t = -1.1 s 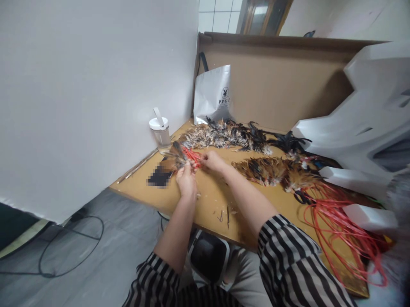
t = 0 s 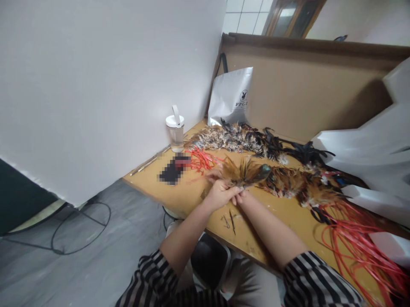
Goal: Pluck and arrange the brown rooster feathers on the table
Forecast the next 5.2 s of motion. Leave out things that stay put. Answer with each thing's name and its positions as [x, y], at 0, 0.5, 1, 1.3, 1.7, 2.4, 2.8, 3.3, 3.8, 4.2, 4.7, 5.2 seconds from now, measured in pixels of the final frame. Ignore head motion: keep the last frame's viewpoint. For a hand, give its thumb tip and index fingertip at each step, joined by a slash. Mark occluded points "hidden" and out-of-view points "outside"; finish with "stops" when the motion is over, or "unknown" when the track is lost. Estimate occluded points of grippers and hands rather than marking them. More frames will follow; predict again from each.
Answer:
large bundle of brown rooster feathers: [243, 174] [251, 176] [194, 142] [230, 158] [256, 178] [246, 176] [251, 179] [257, 184] [269, 210] [275, 197] [254, 174] [254, 180]
left hand: [242, 188]/[244, 195] [251, 194]/[255, 197] [208, 163]/[212, 165] [234, 176]/[236, 178] [254, 193]/[254, 196] [246, 189]/[246, 191] [252, 196]/[247, 199] [251, 200]/[245, 203] [264, 217]/[255, 218] [266, 208]/[257, 211] [253, 187]/[250, 187] [247, 191]/[247, 195]

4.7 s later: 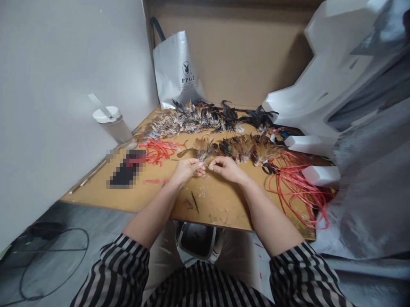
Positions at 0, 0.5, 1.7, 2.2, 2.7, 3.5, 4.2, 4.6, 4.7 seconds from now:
large bundle of brown rooster feathers: [205, 151] [207, 156] [205, 152] [216, 161] [205, 157] [208, 157] [209, 165] stops
left hand: [206, 164]/[205, 165] [205, 169]/[205, 173] [205, 164]/[204, 168] [209, 177]/[206, 183] [206, 172]/[208, 174] [204, 165]/[204, 169] [212, 175]/[209, 179] [213, 181]/[210, 179] [213, 181]/[210, 179]
right hand: [210, 168]/[210, 170] [208, 170]/[208, 174] [207, 167]/[206, 171] [209, 170]/[211, 171] [208, 167]/[210, 166] [210, 169]/[213, 169] [212, 177]/[213, 179] stops

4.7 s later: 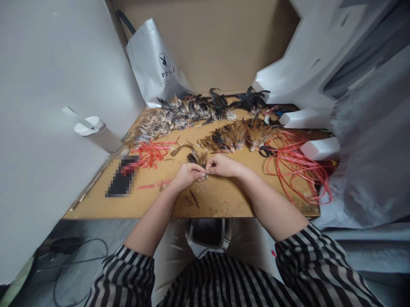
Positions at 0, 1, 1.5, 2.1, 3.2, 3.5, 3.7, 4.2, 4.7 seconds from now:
left hand: [209, 174]/[205, 173] [206, 174]/[203, 173] [207, 174]/[203, 172] [205, 178]/[204, 176] [200, 173]/[202, 173] [199, 174]/[202, 174] [198, 175]/[200, 176] [198, 176]/[198, 178] [196, 174]/[196, 171]

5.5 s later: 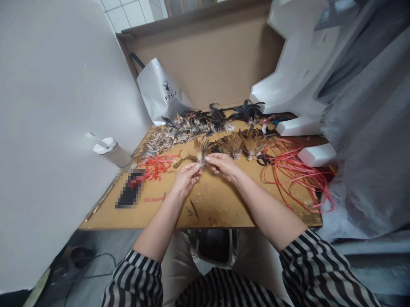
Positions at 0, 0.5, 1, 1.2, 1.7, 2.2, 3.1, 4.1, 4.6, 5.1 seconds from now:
large bundle of brown rooster feathers: [202, 152] [203, 155] [197, 157] [197, 157] [198, 156] [198, 156] [199, 156] [214, 147] [239, 145] [242, 144]
right hand: [207, 159]/[208, 161] [202, 166]/[209, 168] [199, 168]/[204, 167] [199, 168]/[206, 167] [200, 167]/[206, 168] [200, 165]/[207, 166] [201, 165]/[206, 167] [219, 151]/[223, 152] [245, 151]/[250, 154] [264, 136]/[268, 131]

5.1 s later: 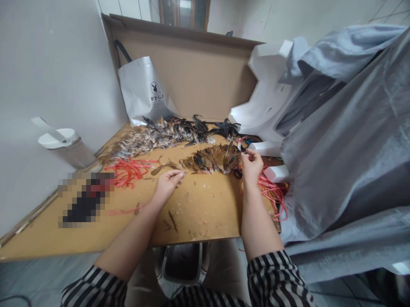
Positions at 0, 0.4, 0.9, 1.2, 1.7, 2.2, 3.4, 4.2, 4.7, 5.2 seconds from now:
large bundle of brown rooster feathers: [224, 158] [216, 165] [215, 165] [218, 161] [224, 158] stops
left hand: [184, 174]/[184, 174] [182, 173]/[182, 174] [181, 174]/[181, 175] [182, 174]/[181, 175] [183, 175]/[183, 176] [184, 176]/[182, 176] [164, 164]/[166, 165] [176, 173]/[175, 171] stops
right hand: [244, 153]/[246, 149] [229, 170]/[228, 169] [222, 176]/[219, 176] [223, 177]/[219, 175] [225, 171]/[228, 169] [232, 172]/[233, 167] [175, 176]/[176, 179] [176, 165]/[177, 169] [176, 167]/[178, 168] [175, 169]/[177, 170]

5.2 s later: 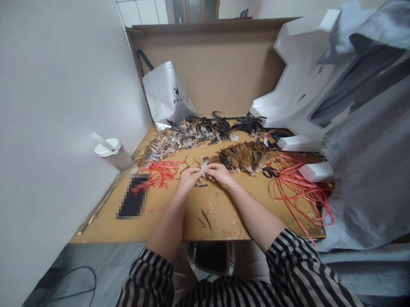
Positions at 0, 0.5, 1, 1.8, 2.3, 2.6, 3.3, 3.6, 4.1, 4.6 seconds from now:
small tuft of brown and white feathers: [204, 165] [203, 164] [205, 165] [206, 164] [206, 163] [206, 164] [197, 163] [196, 165] [181, 159] [191, 160]
left hand: [204, 172]/[203, 173] [202, 170]/[201, 170] [204, 172]/[203, 172] [207, 175]/[207, 176] [206, 175]/[206, 175] [206, 174]/[206, 176] [202, 172]/[201, 172] [201, 172]/[199, 174] [187, 164]/[187, 164] [196, 168]/[195, 169]
right hand: [204, 171]/[206, 171] [205, 168]/[206, 170] [205, 168]/[206, 170] [204, 169]/[206, 172] [205, 170]/[206, 171] [206, 170]/[206, 171] [205, 170]/[205, 171] [201, 175]/[203, 176] [215, 162]/[213, 163] [211, 173]/[212, 174]

